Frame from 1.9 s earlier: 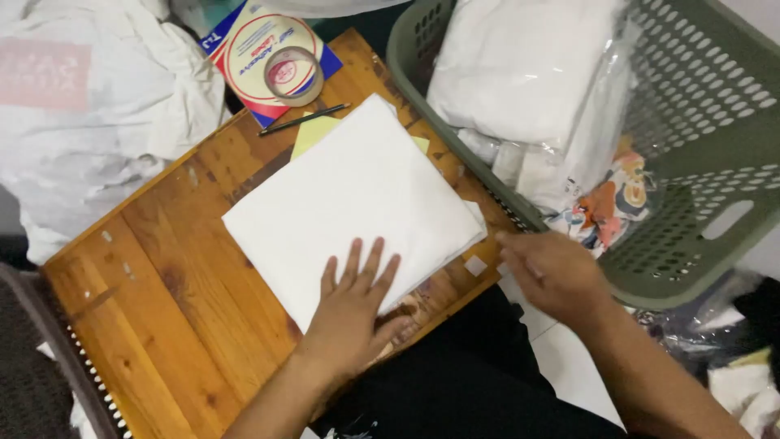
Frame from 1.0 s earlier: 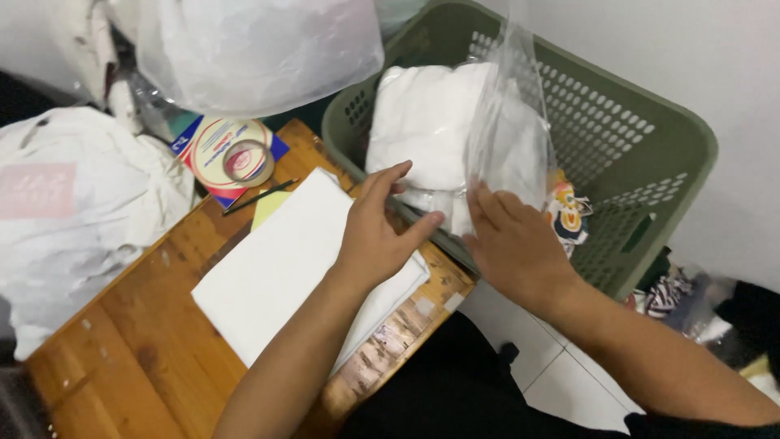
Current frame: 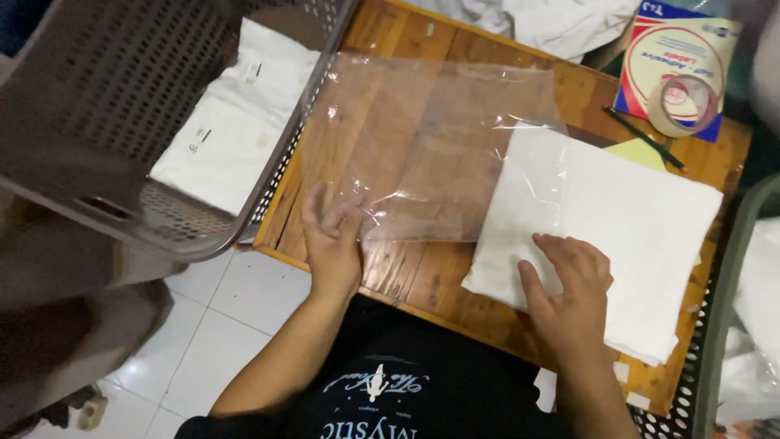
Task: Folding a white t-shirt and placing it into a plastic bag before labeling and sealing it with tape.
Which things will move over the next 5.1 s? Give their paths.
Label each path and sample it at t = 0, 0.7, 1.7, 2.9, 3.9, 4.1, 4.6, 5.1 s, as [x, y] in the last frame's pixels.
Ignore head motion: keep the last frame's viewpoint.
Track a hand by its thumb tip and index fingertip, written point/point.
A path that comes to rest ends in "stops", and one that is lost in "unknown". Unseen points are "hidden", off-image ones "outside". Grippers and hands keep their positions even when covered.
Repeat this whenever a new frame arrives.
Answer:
white t-shirt: [597, 238] [597, 238] [644, 255] [708, 274] [580, 257] [574, 254] [565, 253] [593, 226]
clear plastic bag: [433, 149] [449, 170] [586, 146] stops
left hand: [355, 213]/[323, 189] [466, 306]/[460, 287] [610, 261]/[639, 238] [603, 245]/[607, 222] [517, 219]/[519, 183] [498, 210]/[496, 181] [474, 228]/[456, 205] [521, 270]/[552, 238]
right hand: [525, 265]/[536, 242] [638, 311]/[695, 299] [623, 321]/[630, 280] outside [606, 366]/[677, 304] [579, 362]/[648, 317] [577, 346]/[579, 331] [563, 271]/[564, 254]

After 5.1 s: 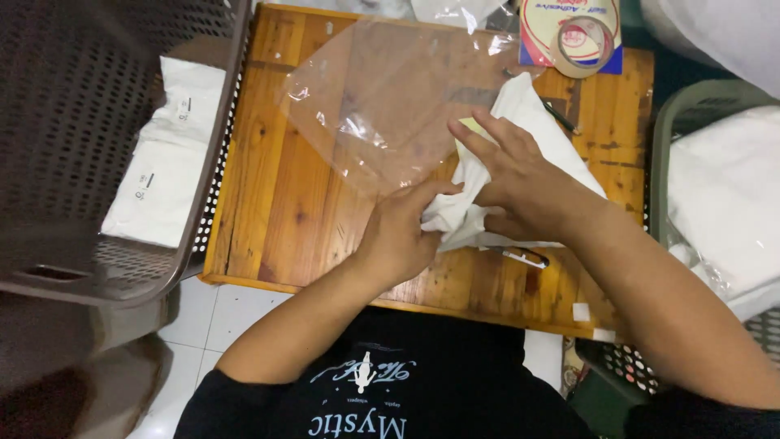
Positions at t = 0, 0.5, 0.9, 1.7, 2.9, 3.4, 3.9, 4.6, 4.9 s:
white t-shirt: [512, 171] [514, 150] [534, 153] [695, 194] [386, 230] [346, 250] [574, 264] [645, 226] [656, 278]
clear plastic bag: [396, 98] [396, 98] [396, 98] outside hidden [309, 104] [346, 143] [391, 136] [391, 138]
left hand: [440, 230]/[457, 191] [471, 221]/[489, 183] [512, 237]/[518, 151] [589, 105]/[621, 46] unknown
right hand: [484, 221]/[480, 204] [493, 210]/[487, 200] [506, 212]/[503, 200] [760, 161]/outside [416, 235]/[383, 193] [367, 253]/[344, 232] [548, 259]/[553, 236] [676, 277]/[693, 235] [714, 292]/[732, 301]

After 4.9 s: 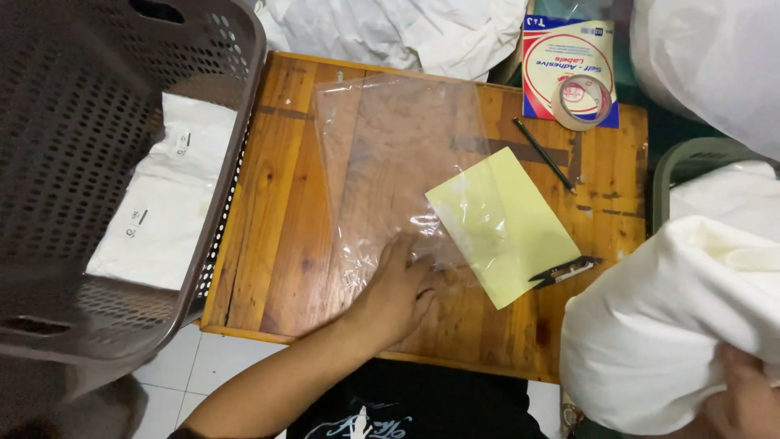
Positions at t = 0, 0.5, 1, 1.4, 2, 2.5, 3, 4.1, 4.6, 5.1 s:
white t-shirt: [664, 323] [580, 293] [525, 293] [496, 282] [460, 286] [449, 280] [422, 260] [393, 226] [405, 216] [398, 220]
clear plastic bag: [408, 189] [398, 179] [392, 169] [378, 158] [364, 155] [352, 148] [349, 148] [377, 173] [400, 171] [389, 182]
left hand: [437, 292]/[441, 267] [423, 273]/[439, 255] [428, 212]/[427, 227] [419, 243]/[429, 211] [384, 202]/[407, 184] [399, 214]/[417, 184] [398, 230]/[419, 203] [426, 302]/[406, 255] [368, 223]/[355, 185] [353, 223]/[399, 204]
right hand: [724, 341]/[741, 349] [603, 300]/[626, 260] [539, 305]/[545, 289] [497, 292]/[500, 259] [454, 270]/[449, 235] [420, 223]/[415, 191] [399, 292]/[447, 230] [439, 231]/[443, 205] [423, 214]/[421, 187] [364, 288]/[400, 212]

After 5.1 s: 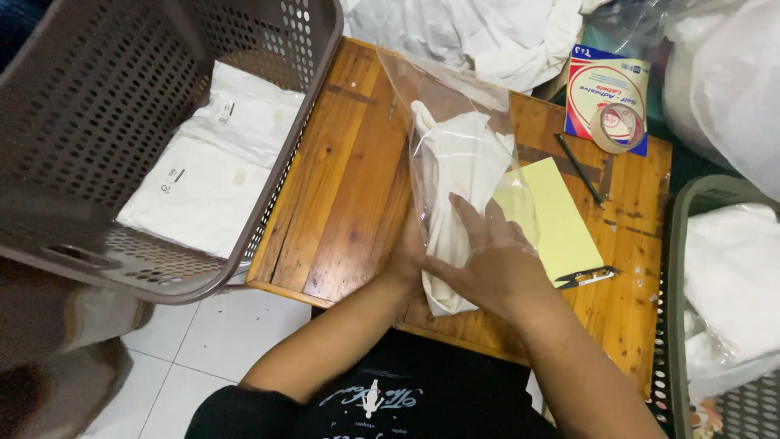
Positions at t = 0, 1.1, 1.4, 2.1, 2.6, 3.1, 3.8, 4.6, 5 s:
white t-shirt: [461, 201] [450, 147] [453, 139] [443, 154] [454, 160] [457, 165] [469, 162] [461, 157] [460, 157]
clear plastic bag: [461, 165] [456, 153] [454, 148] [461, 164] [462, 168] [457, 174] [469, 168] [461, 162] [460, 162]
left hand: [424, 196]/[464, 187] [438, 216]/[426, 193] [455, 252]/[411, 184] [445, 244]/[432, 210] [438, 243]/[431, 231] [420, 250]/[426, 207] [473, 255]/[483, 216] [465, 257]/[478, 220] [468, 262]/[478, 223]
right hand: [422, 259]/[456, 197] [461, 174]/[453, 135] [456, 172]/[452, 129] [503, 201]/[500, 172] [484, 230]/[488, 171] [453, 203]/[470, 167] [438, 159]/[447, 131] [390, 128]/[391, 105] [385, 123]/[382, 97]

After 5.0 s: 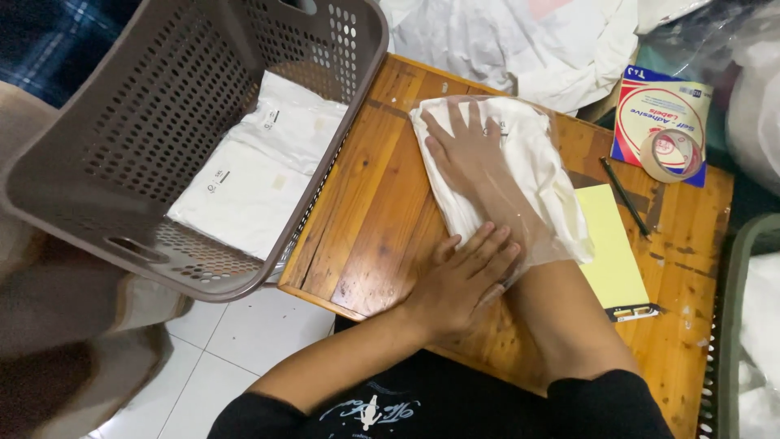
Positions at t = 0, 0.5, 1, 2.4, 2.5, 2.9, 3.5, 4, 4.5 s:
white t-shirt: [502, 177] [496, 180] [497, 185] [493, 189] [498, 192] [500, 191] [494, 192] [475, 195] [481, 193]
clear plastic bag: [502, 183] [498, 193] [503, 199] [506, 200] [513, 201] [515, 203] [508, 201] [488, 204] [488, 197]
left hand: [503, 286]/[518, 248] [502, 298]/[509, 245] [493, 298]/[501, 249] [579, 281]/[564, 261] [571, 268]/[570, 263] [574, 254]/[579, 246] [574, 277]/[560, 221] [503, 245]/[508, 211] [540, 227]/[547, 182]
right hand: [428, 139]/[426, 113] [446, 180]/[453, 149] [438, 223]/[433, 186] [613, 290]/[619, 245] [617, 282]/[631, 244] [611, 282]/[624, 257] [601, 288]/[602, 273] [608, 256]/[599, 249] [574, 170]/[563, 179]

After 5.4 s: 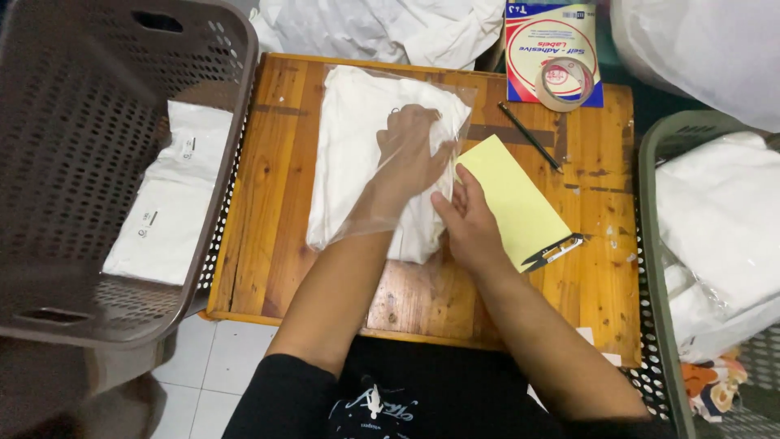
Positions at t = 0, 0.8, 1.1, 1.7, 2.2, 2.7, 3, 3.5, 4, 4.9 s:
white t-shirt: [385, 165] [389, 157] [385, 155] [381, 159] [385, 161] [388, 166] [390, 166] [400, 173] stops
clear plastic bag: [388, 162] [397, 161] [394, 158] [394, 161] [397, 162] [403, 168] [403, 168] [402, 178] [396, 180] [397, 186]
left hand: [446, 142]/[436, 115] [462, 143]/[451, 98] [455, 133]/[448, 97] [439, 109]/[426, 107] [447, 130]/[435, 117] [449, 114]/[438, 121] [450, 109]/[439, 116] [448, 146]/[466, 118] [465, 166]/[461, 131] [466, 195]/[440, 152]
right hand: [438, 192]/[464, 165] [397, 256]/[401, 252] [395, 252]/[398, 256] [392, 259]/[387, 257] [397, 256]/[394, 255] [397, 264]/[397, 264] [384, 270]/[387, 270] [473, 167]/[477, 156] [485, 124]/[486, 131] [461, 132]/[468, 111]

